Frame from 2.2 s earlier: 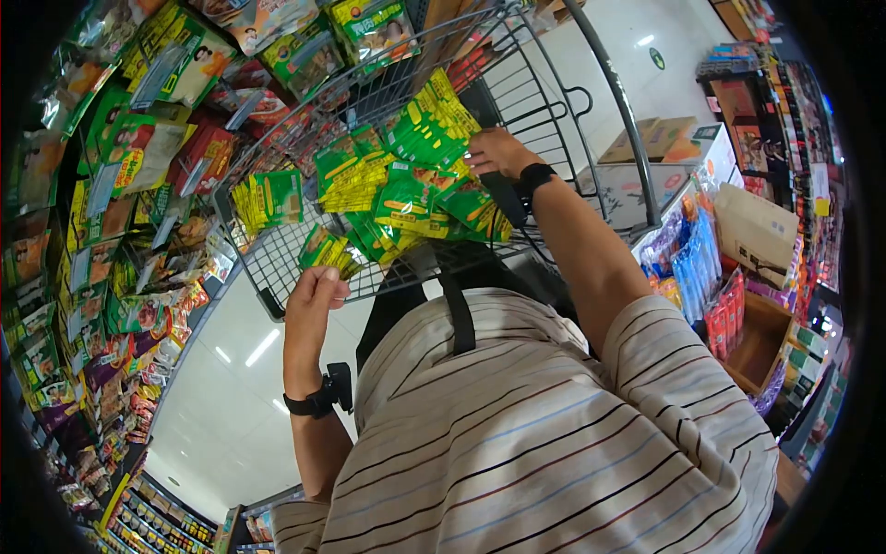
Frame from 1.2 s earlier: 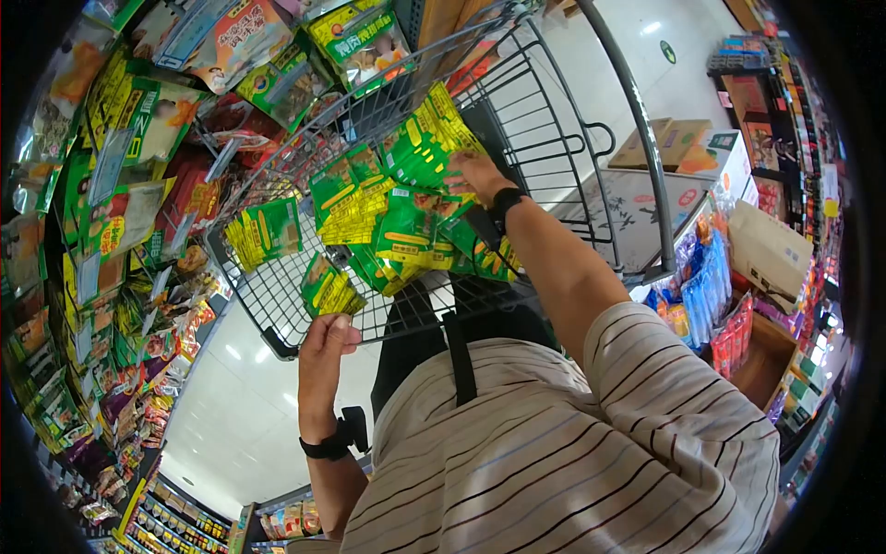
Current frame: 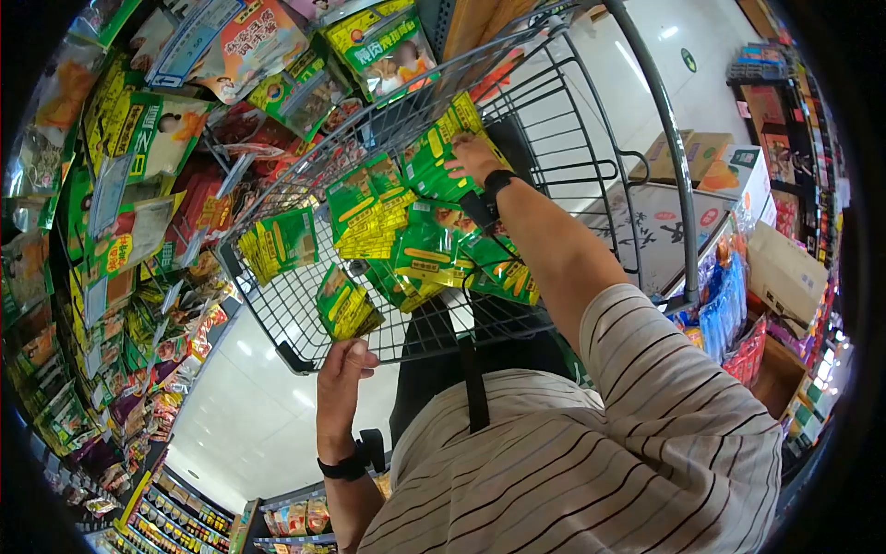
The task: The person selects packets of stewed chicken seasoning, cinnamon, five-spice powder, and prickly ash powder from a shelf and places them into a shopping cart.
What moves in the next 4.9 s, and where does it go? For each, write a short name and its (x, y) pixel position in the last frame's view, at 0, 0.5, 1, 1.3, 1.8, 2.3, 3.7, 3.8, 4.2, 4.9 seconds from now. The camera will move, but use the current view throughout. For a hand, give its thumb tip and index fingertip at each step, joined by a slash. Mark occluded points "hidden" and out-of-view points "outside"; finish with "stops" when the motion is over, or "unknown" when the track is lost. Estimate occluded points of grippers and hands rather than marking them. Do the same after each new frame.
green five-spice powder packet: (436, 158) (437, 164) (325, 241) (286, 289) (250, 340) (235, 354) hidden hidden hidden hidden
left hand: (360, 345)/(367, 346) (359, 341)/(366, 338) (334, 322)/(296, 290) (282, 407)/(278, 374) (250, 487)/(244, 448) (239, 496)/(221, 455) unknown
right hand: (450, 147)/(449, 139) (433, 150)/(429, 152) (370, 364)/(333, 330) (354, 478)/(308, 376) (286, 467)/(272, 440) (288, 514)/(281, 491) unknown

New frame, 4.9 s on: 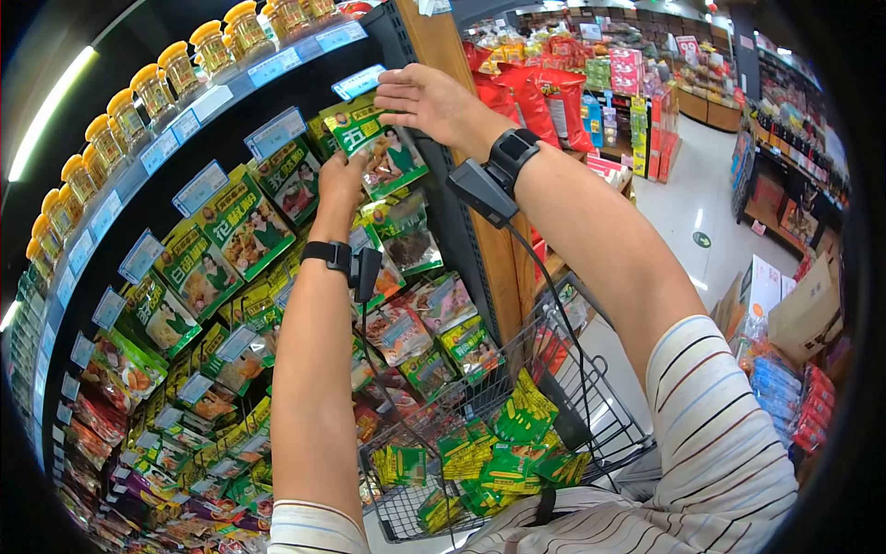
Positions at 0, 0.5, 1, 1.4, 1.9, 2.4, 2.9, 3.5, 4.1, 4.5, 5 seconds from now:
green prickly ash powder packet: hidden hidden hidden hidden hidden (458, 442) (458, 442) (459, 441) (456, 442) (444, 451) (429, 465)
blue hinged price tag: (359, 82) (269, 138) stops
left hand: (364, 150)/(364, 157) (347, 156)/(341, 163) (363, 276)/(374, 262) (401, 465)/(408, 463) (412, 496)/(415, 497) (460, 468)/(455, 455) (474, 457)/(471, 447) (476, 457)/(474, 446) (464, 450)/(461, 442) (422, 427)/(432, 431) (358, 449)/(371, 438)
right hand: (399, 70)/(381, 81) (433, 118)/(408, 128) (505, 297)/(476, 302) (524, 373)/(500, 374) (511, 427)/(496, 430) (519, 442)/(511, 444) (549, 427)/(541, 431) (555, 427)/(546, 431) (548, 429)/(541, 435) (479, 439)/(476, 419) (432, 462)/(430, 461)

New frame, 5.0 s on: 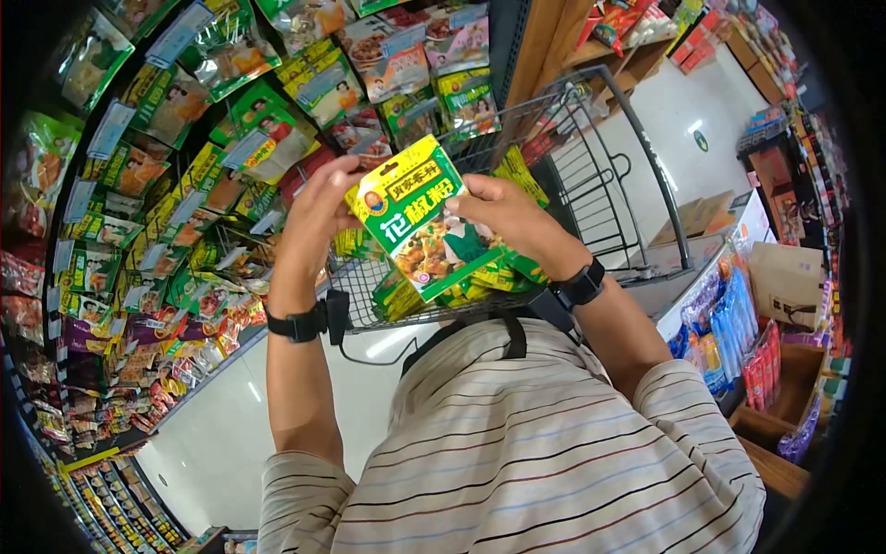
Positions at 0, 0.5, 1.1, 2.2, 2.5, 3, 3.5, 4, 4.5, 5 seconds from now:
green prickly ash powder packet: (425, 219) (396, 202) (397, 186) (397, 171) (369, 133) (308, 50) (215, 113) (212, 101) (178, 69) outside
left hand: (343, 173)/(359, 163) (392, 252)/(394, 229) (395, 236)/(398, 223) (382, 231)/(387, 217) (333, 200)/(338, 194) (263, 104)/(272, 79) (295, 93)/(288, 44) (200, 101)/(304, 28) (206, 113)/(253, 13) (116, 19)/outside
right hand: (451, 204)/(442, 205) (426, 188)/(416, 189) (437, 207)/(421, 190) (440, 186)/(420, 170) (417, 141)/(397, 127) (347, 28)/(321, 24) (262, 258)/(213, 210) (258, 276)/(230, 261) (152, 100)/(179, 108) unknown

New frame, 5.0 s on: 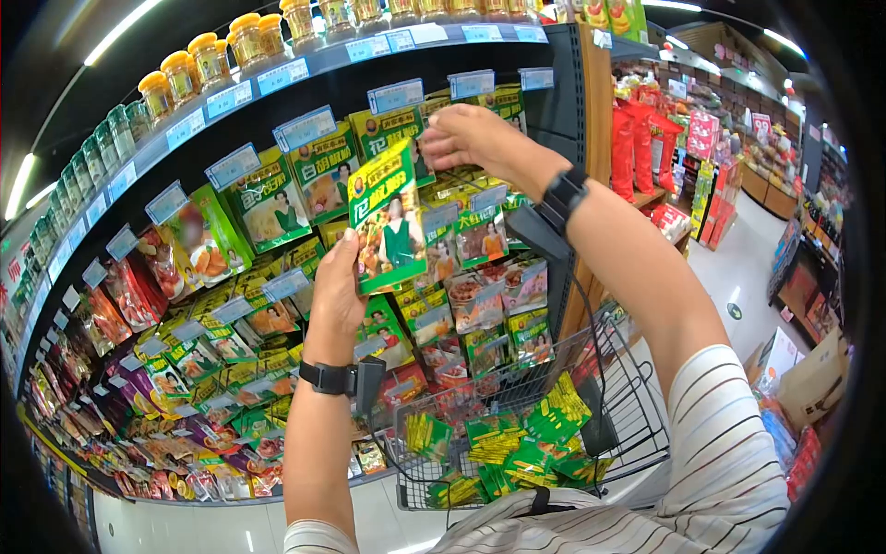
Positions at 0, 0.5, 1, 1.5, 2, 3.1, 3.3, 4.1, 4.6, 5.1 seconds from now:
green prickly ash powder packet: (386, 217) (392, 192) (406, 151) (402, 154) hidden hidden hidden hidden hidden hidden
left hand: (350, 230)/(372, 229) (360, 200)/(360, 199) (382, 154)/(378, 155) (377, 155)/(372, 160) (384, 203)/(367, 186) (468, 468)/(463, 465) (469, 482)/(470, 468) (471, 487)/(469, 476) (461, 492)/(455, 480) (469, 486)/(459, 484)
right hand: (433, 120)/(429, 122) (428, 72)/(422, 78) (432, 68)/(428, 70) (433, 83)/(429, 84) (504, 245)/(481, 240) (565, 398)/(550, 403) (571, 395)/(557, 401) (571, 397)/(559, 405) (562, 407)/(550, 415) (567, 413)/(555, 419)

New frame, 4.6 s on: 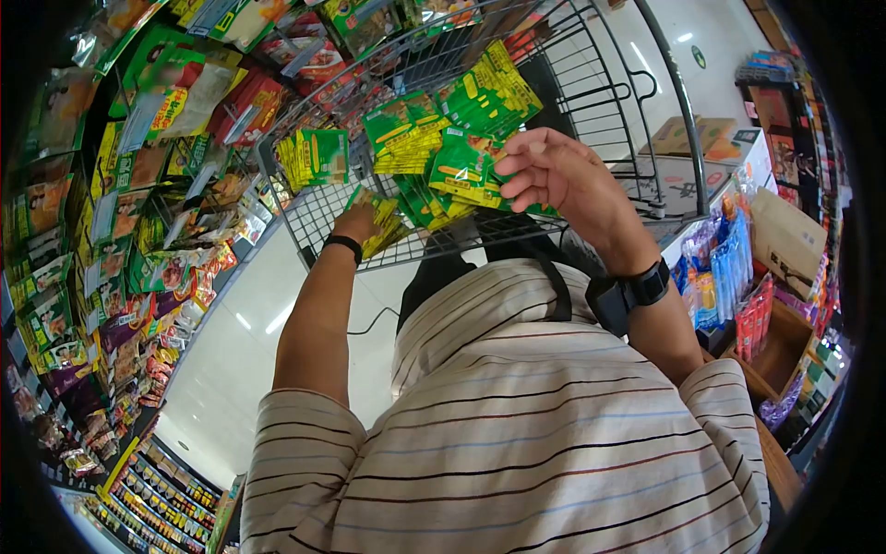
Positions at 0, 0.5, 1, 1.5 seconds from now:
green and yellow seasoning packet: (371, 217) (369, 213) (373, 220) (340, 207)
left hand: (381, 232)/(369, 213) (388, 216)/(375, 214) (378, 216)/(377, 209) (329, 196)/(333, 189)
right hand: (540, 141)/(512, 149) (548, 152)/(522, 157) (538, 152)/(512, 157) (467, 165)/(451, 165)

